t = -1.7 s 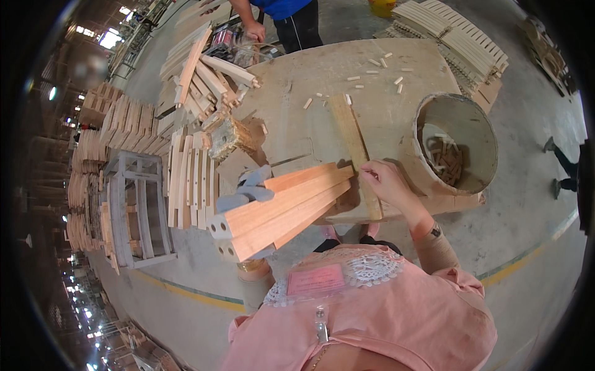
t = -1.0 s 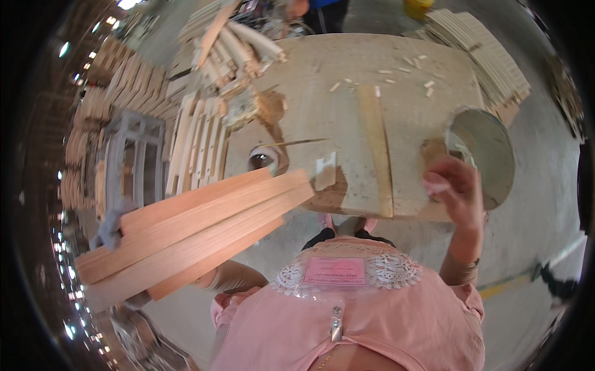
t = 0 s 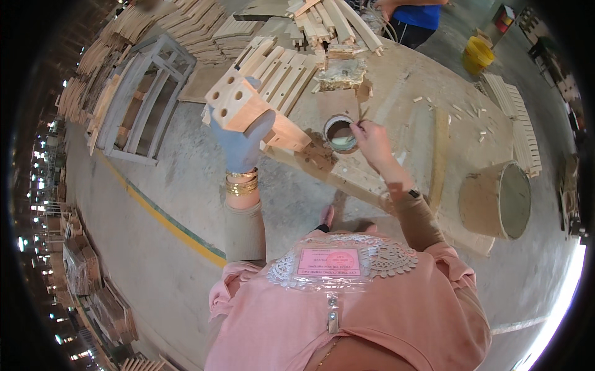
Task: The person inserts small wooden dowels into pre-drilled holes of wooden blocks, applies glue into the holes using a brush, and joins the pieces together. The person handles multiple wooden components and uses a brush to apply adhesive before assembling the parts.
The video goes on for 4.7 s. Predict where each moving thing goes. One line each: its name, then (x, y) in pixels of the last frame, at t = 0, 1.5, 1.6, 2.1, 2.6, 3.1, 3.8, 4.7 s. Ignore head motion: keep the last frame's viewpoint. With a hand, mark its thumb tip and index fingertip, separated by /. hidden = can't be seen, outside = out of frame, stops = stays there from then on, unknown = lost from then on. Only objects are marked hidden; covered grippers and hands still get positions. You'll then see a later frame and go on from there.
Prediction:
bundle of drilled wooden blocks: (253, 113) (265, 114) (269, 113) (287, 106) (291, 106) (287, 107) (284, 103) (278, 103)
thin glue brush: (358, 124) (380, 125) (387, 120) outside outside outside (363, 98) (378, 116)
left hand: (276, 113)/(234, 81) (288, 120)/(247, 90) (292, 118)/(252, 87) (310, 118)/(272, 79) (315, 119)/(276, 81) (317, 120)/(279, 83) (311, 117)/(269, 82) (308, 114)/(267, 79)
right hand: (352, 125)/(358, 128) (381, 119)/(378, 122) (386, 115)/(382, 117) outside (271, 17)/(288, 23) (254, 34)/(265, 27) (355, 101)/(362, 102) (373, 112)/(369, 118)

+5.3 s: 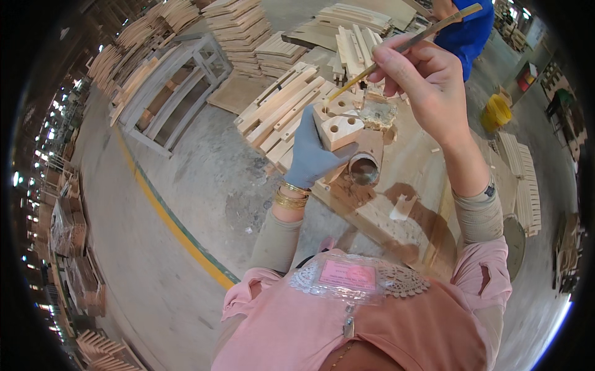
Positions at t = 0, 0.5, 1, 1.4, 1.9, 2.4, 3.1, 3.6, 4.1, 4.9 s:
bundle of drilled wooden blocks: (339, 128) (339, 126) (341, 124) (331, 126) (325, 129) (327, 128) (339, 127) (343, 127) (343, 124) (336, 126)
thin glue brush: (402, 50) (361, 49) (420, 40) (392, 155) (381, 161) (396, 163) (451, 80) (409, 61) (419, 48) (375, 163)
right hand: (381, 53)/(374, 58) (338, 67)/(341, 68) (427, 33)/(415, 32) (382, 159)/(385, 162) (371, 165)/(372, 168) (401, 158)/(397, 161) (442, 80)/(429, 75) (378, 88)/(381, 86) (400, 62)/(396, 58) (368, 167)/(370, 167)

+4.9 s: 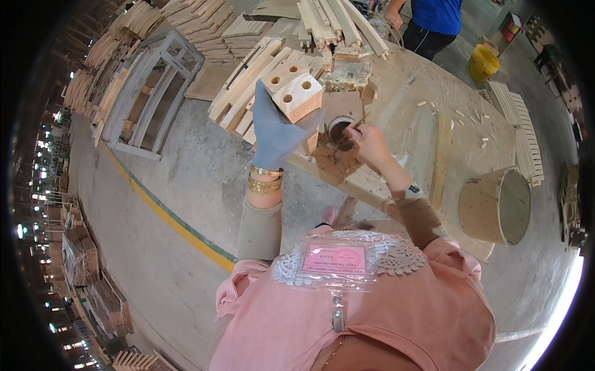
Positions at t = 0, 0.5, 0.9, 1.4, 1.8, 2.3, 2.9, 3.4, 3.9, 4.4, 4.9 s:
bundle of drilled wooden blocks: (296, 95) (295, 93) (295, 93) (306, 92) (307, 91) (305, 90) (296, 90) (283, 98) (262, 107) (455, 109) (472, 138)
thin glue brush: (356, 126) (373, 131) (388, 121) (381, 10) outside (249, 2) (415, 95) (379, 146) (411, 134) stops
left hand: (322, 110)/(286, 78) (323, 106)/(285, 74) (324, 107)/(285, 74) (329, 109)/(294, 73) (331, 109)/(297, 76) (331, 107)/(295, 76) (323, 107)/(283, 75) (305, 105)/(270, 69) (252, 87)/(227, 67) (461, 79)/(451, 42) (473, 157)/(479, 112)
right hand: (349, 131)/(352, 131) (377, 125)/(373, 127) (391, 115)/(386, 122) (376, 17)/(364, 22) (310, 46)/(315, 41) (277, 65)/(300, 48) (414, 92)/(408, 91) (380, 142)/(375, 143) (391, 147)/(383, 147) (515, 195)/(512, 193) (483, 204)/(482, 200)

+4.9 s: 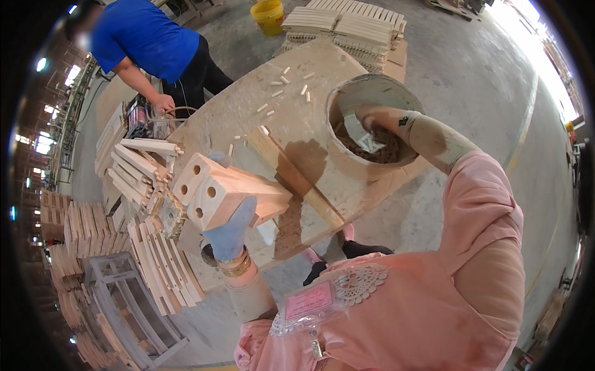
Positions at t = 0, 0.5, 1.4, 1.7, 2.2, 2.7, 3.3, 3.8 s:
bundle of drilled wooden blocks: (228, 193) (223, 191) (230, 178) (233, 178) (230, 181) (227, 184) (238, 173) (234, 185)
small wooden dowel: hidden hidden (185, 160) (190, 157) (197, 148) (202, 143) (224, 131) hidden
left hand: (250, 202)/(207, 160) (251, 197)/(209, 163) (261, 186)/(216, 154) (265, 186)/(220, 154) (265, 188)/(216, 156) (261, 189)/(215, 156) (268, 185)/(222, 151) (266, 187)/(214, 149)
right hand: (372, 128)/(368, 125) (364, 128)/(359, 123) (187, 151)/(181, 142) (193, 153)/(189, 143) (199, 156)/(191, 137) (360, 115)/(360, 113) (306, 76)/(298, 71) (179, 181)/(171, 177)

